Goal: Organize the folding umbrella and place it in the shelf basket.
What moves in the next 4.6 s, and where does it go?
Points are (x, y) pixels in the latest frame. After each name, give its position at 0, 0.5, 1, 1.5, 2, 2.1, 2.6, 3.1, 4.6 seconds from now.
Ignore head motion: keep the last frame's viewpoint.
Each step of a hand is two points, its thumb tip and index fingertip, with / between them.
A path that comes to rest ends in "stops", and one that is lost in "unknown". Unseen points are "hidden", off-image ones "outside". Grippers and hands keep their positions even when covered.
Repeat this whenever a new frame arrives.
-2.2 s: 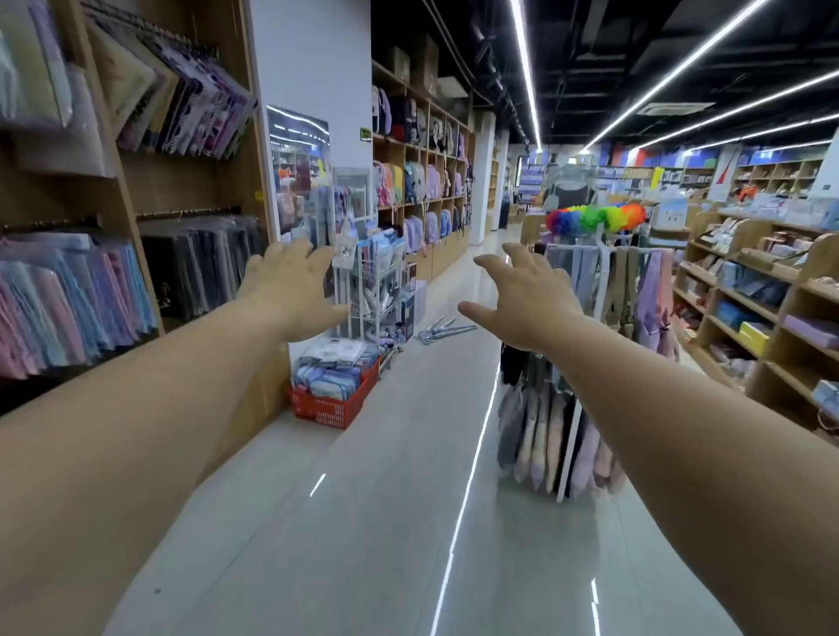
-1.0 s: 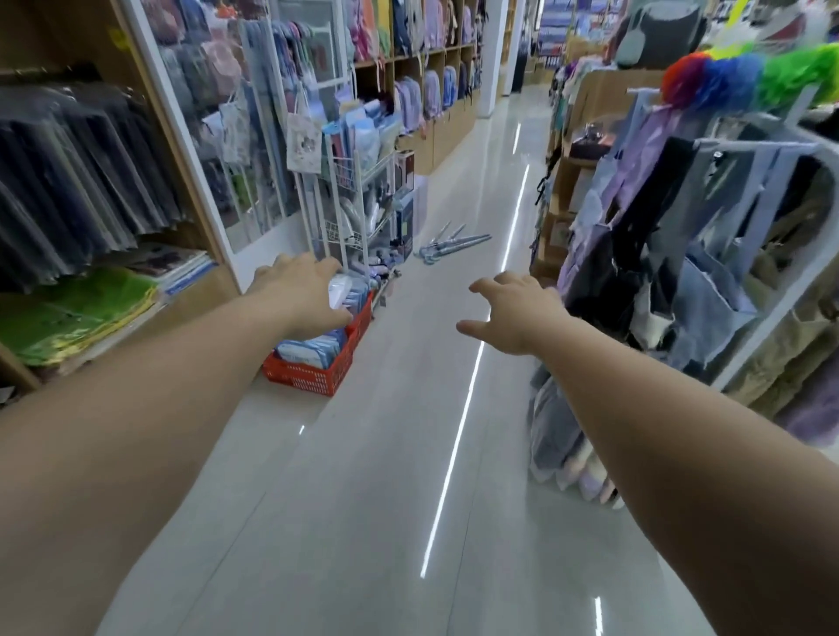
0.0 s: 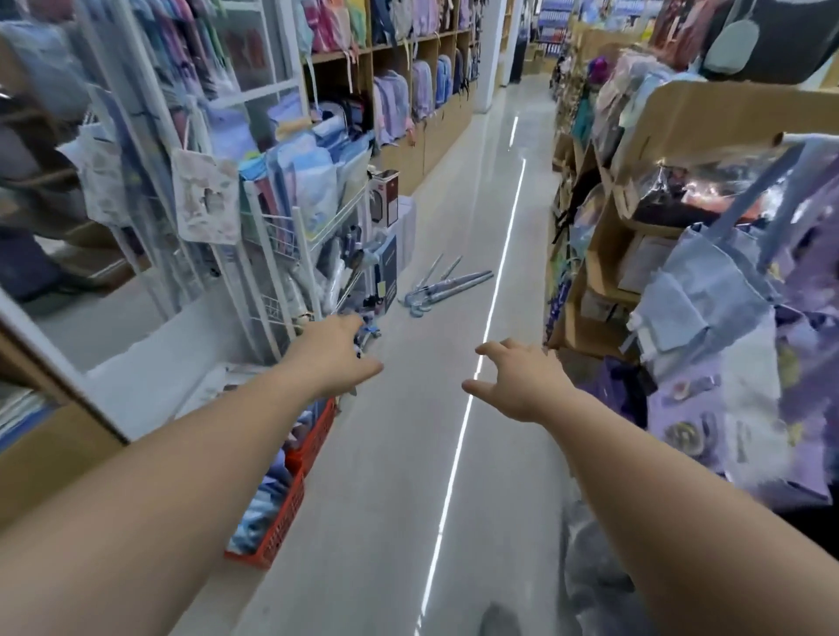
left hand: (381, 364)/(359, 327) (402, 279)/(382, 271) (362, 254)/(349, 254) (347, 255)/(329, 262) (344, 279)/(326, 283) (340, 286)/(322, 289) (309, 294)/(293, 288) (304, 298)/(283, 289) (307, 282)/(292, 270)
right hand: (462, 380)/(478, 345) (455, 269)/(460, 262) (394, 239)/(399, 238) (360, 238)/(356, 238) (343, 260)/(329, 260) (340, 269)/(326, 268) (320, 286)/(302, 274) (311, 285)/(296, 280) (316, 252)/(308, 245)

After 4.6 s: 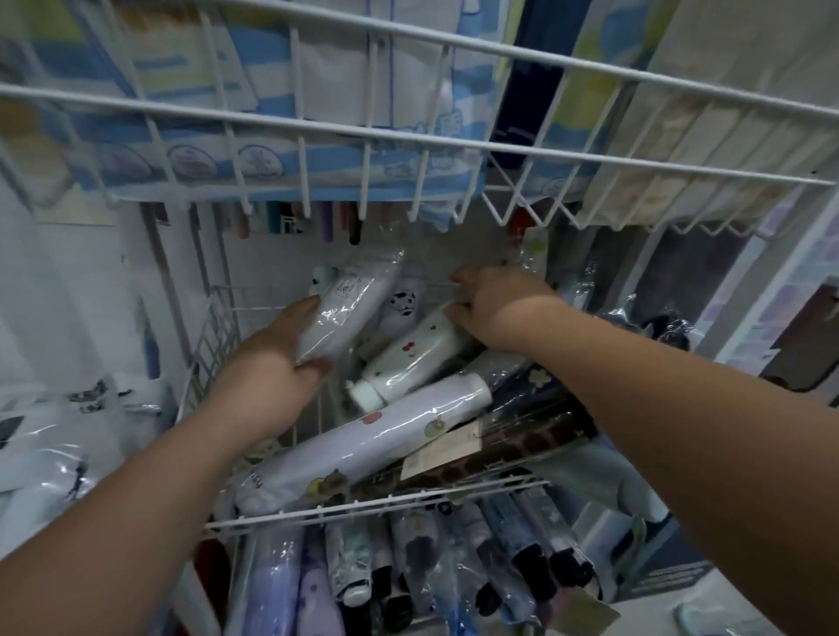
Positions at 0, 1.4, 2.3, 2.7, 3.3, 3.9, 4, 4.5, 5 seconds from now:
white capybara-print folding umbrella: (367, 442) (367, 442) (367, 442) (372, 453) (396, 404) (443, 333) (457, 329) (454, 344) (412, 343)
pale green cherry-print folding umbrella: (417, 354) (434, 345) (434, 345) (454, 334) (424, 335) (535, 296) (536, 295) (628, 293) (567, 298)
white folding umbrella with black trim: (346, 308) (285, 342) (243, 361) (246, 359) (246, 359) (246, 359) (246, 359) (246, 359) (248, 327)
left hand: (328, 357)/(317, 291) (290, 444)/(238, 350) (228, 481)/(248, 461) (341, 483)/(336, 419) (346, 440)/(359, 370) (422, 324)/(413, 275) (442, 308)/(431, 263) (441, 358)/(416, 308) (262, 389)/(262, 339)
right hand: (449, 301)/(454, 274) (251, 364)/(272, 350) (229, 438)/(243, 448) (361, 442)/(330, 402) (451, 338)/(416, 318) (555, 298)/(545, 271) (561, 291)/(549, 272) (498, 330)/(472, 289) (311, 336)/(311, 306)

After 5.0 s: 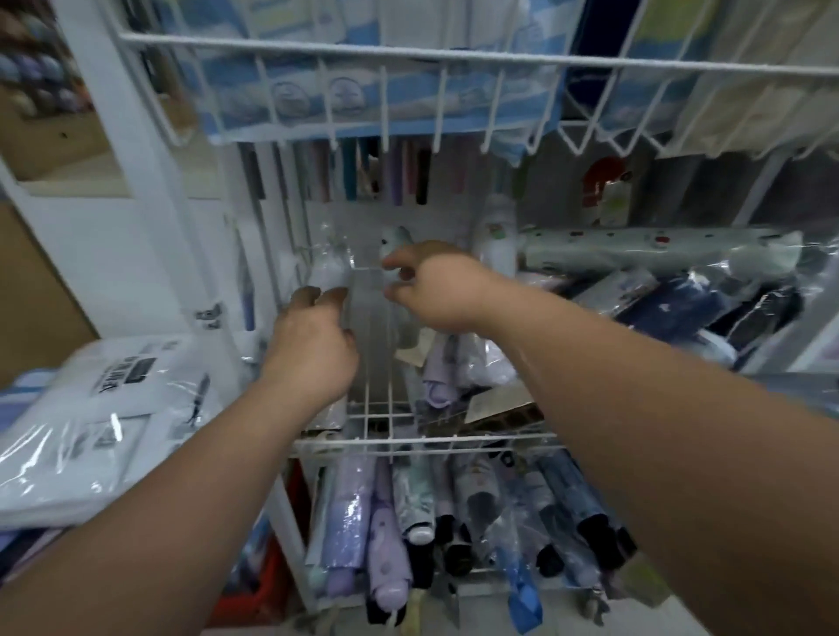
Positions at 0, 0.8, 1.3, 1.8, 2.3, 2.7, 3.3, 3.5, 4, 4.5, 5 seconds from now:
white capybara-print folding umbrella: (497, 256) (497, 256) (497, 256) (497, 256) (497, 256) (497, 256) (489, 297) (486, 315) (431, 305) (310, 326) (308, 334)
white folding umbrella with black trim: (329, 282) (318, 330) (318, 340) (326, 306) (326, 306) (326, 306) (326, 306) (326, 306) (326, 306) hidden hidden
mint green folding umbrella: (397, 249) (401, 284) (401, 284) (402, 288) (414, 288) (400, 318) (376, 362) (380, 359) stops
lilac dog-print folding umbrella: (442, 367) (442, 367) (442, 367) (442, 367) (442, 367) (453, 338) (438, 328) stops
left hand: (341, 335)/(341, 292) (304, 414)/(316, 342) (307, 409)/(324, 408) (401, 332)/(392, 285) (426, 347)/(405, 273) (402, 326)/(403, 255) (401, 376)/(391, 336) (400, 369)/(390, 330) (381, 399)/(368, 338) (331, 385)/(331, 345) (310, 421)/(317, 351)
right hand: (385, 286)/(385, 261) (314, 354)/(320, 287) (316, 375)/(320, 316) (426, 320)/(416, 303) (430, 334)/(434, 292) (432, 337)/(438, 291) (465, 301)/(469, 256) (466, 300)/(481, 258) (422, 302)/(426, 248) (314, 329)/(339, 301) (319, 362)/(325, 323)

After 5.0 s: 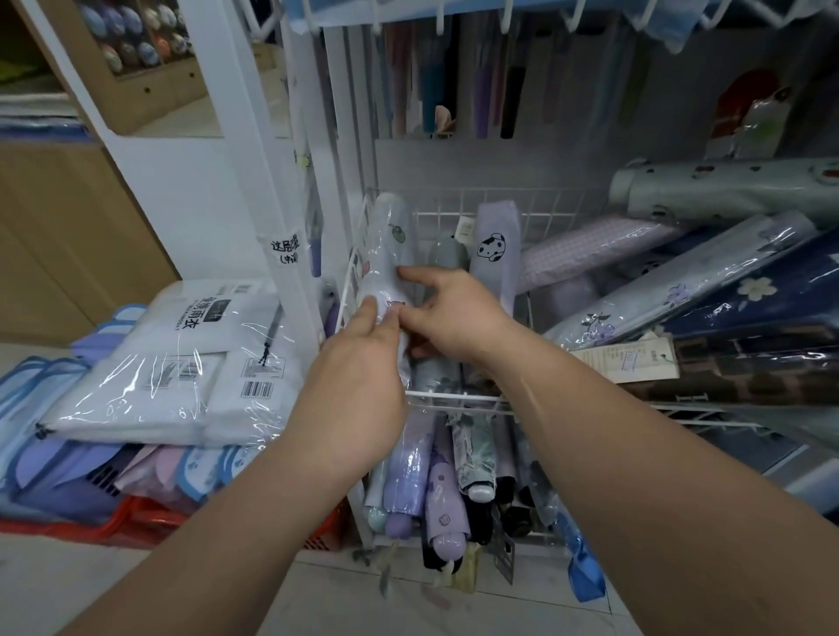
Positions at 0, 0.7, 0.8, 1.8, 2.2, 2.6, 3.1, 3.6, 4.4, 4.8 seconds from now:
white capybara-print folding umbrella: (388, 273) (393, 252) (395, 251) (402, 234) stops
lilac dog-print folding umbrella: (494, 260) (488, 297) (485, 297) (430, 291) (440, 289) (502, 295) stops
brown H-pattern folding umbrella: (708, 370) (708, 370) (708, 370) (708, 370) (708, 370) (744, 378) (755, 359) (633, 242) (580, 278) (605, 269)
pink folding umbrella with black handle: (590, 252) (590, 252) (590, 252) (590, 252) (590, 252) (590, 252) (590, 252) (554, 255) (512, 259) (535, 256)
left hand: (381, 369)/(390, 297) (388, 332)/(404, 282) (379, 334)/(399, 284) (460, 353)/(429, 286) (461, 344)/(431, 287) (625, 405)/(661, 327) (613, 371)/(678, 312) (567, 261)/(593, 195) (517, 277)/(525, 233) (560, 279)/(570, 229)
right hand: (390, 309)/(395, 269) (474, 308)/(503, 240) (478, 312)/(501, 237) (431, 299)/(441, 258) (462, 292)/(473, 252) (728, 372)/(779, 331) (762, 342)/(825, 295) (625, 226)/(750, 115) (571, 271)/(622, 191) (595, 267)/(655, 190)

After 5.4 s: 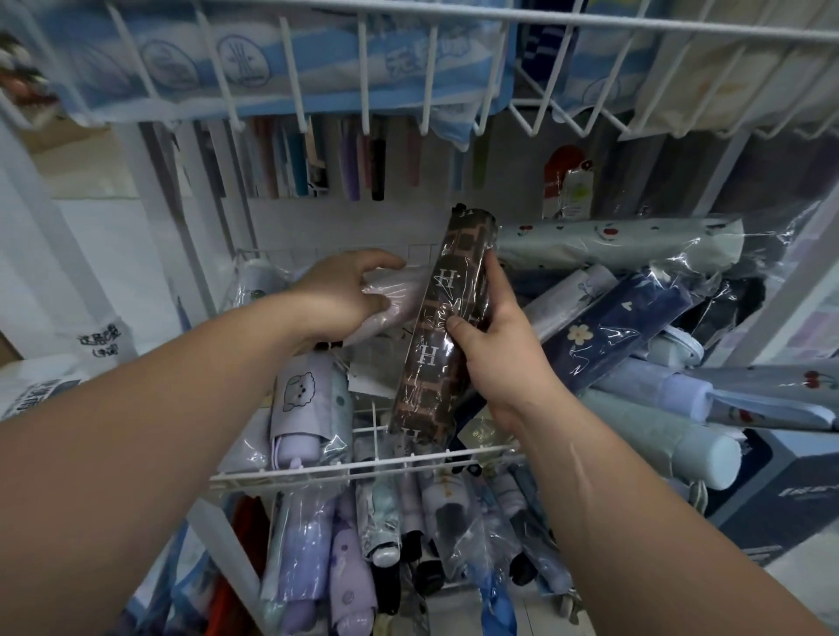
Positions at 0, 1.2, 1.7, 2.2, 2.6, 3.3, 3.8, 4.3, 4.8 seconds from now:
brown H-pattern folding umbrella: (444, 325) (427, 349) (429, 350) (426, 349) (426, 349) (346, 355) (345, 362) (359, 327) (359, 327)
pink folding umbrella with black handle: (391, 299) (384, 364) (378, 370) (372, 374) (372, 370) hidden hidden hidden hidden
light grey floral folding umbrella: (568, 300) (568, 300) (568, 300) (568, 300) (568, 300) (568, 300) (568, 300) (568, 300) (532, 314)
navy flower-print folding umbrella: (610, 328) (610, 328) (610, 328) (610, 328) (610, 328) (610, 328) (610, 328) (610, 328) (569, 333)
left hand: (387, 301)/(405, 258) (384, 441)/(388, 391) (371, 426)/(404, 337) (378, 412)/(399, 326) (378, 409)/(380, 310) (310, 356)/(308, 322) (346, 381)/(328, 317) (440, 375)/(421, 301) (537, 419)/(545, 322)
right hand: (452, 319)/(485, 246) (414, 331)/(431, 266) (426, 328)/(443, 264) (422, 327)/(437, 263) (424, 328)/(437, 263) (330, 335)/(360, 279) (340, 339)/(366, 298) (467, 339)/(505, 291) (531, 384)/(577, 288)

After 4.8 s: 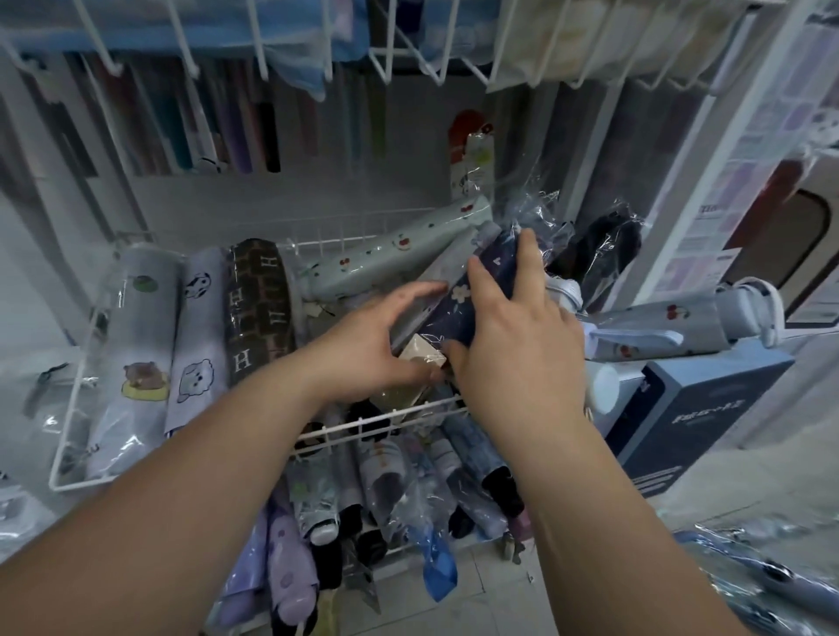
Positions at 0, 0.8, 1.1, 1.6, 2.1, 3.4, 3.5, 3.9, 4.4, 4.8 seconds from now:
pale green cherry-print folding umbrella: (396, 249) (396, 249) (396, 249) (396, 249) (396, 249) (407, 233) (415, 229) (429, 210) (371, 253) (345, 288)
light grey floral folding umbrella: (443, 278) (414, 243) (384, 252) (316, 265) (119, 317) (179, 222) stops
navy flower-print folding umbrella: (472, 291) (443, 273) (436, 271) (387, 255) (278, 276) (225, 270) stops
left hand: (447, 377)/(451, 283) (430, 335)/(408, 220) (397, 309)/(367, 213) (348, 259)/(314, 182) (168, 283)/(147, 233) (393, 266)/(400, 212) (399, 265)/(405, 208) (390, 253)/(399, 199) (379, 218)/(388, 205) (347, 270)/(360, 260)
right hand: (440, 344)/(475, 247) (430, 313)/(449, 200) (406, 290)/(487, 202) (376, 301)/(405, 218) (264, 250)/(273, 198) (438, 243)/(442, 212) (439, 254)/(444, 225) (438, 243)/(449, 207) (383, 213)/(407, 202) (337, 425)/(367, 282)

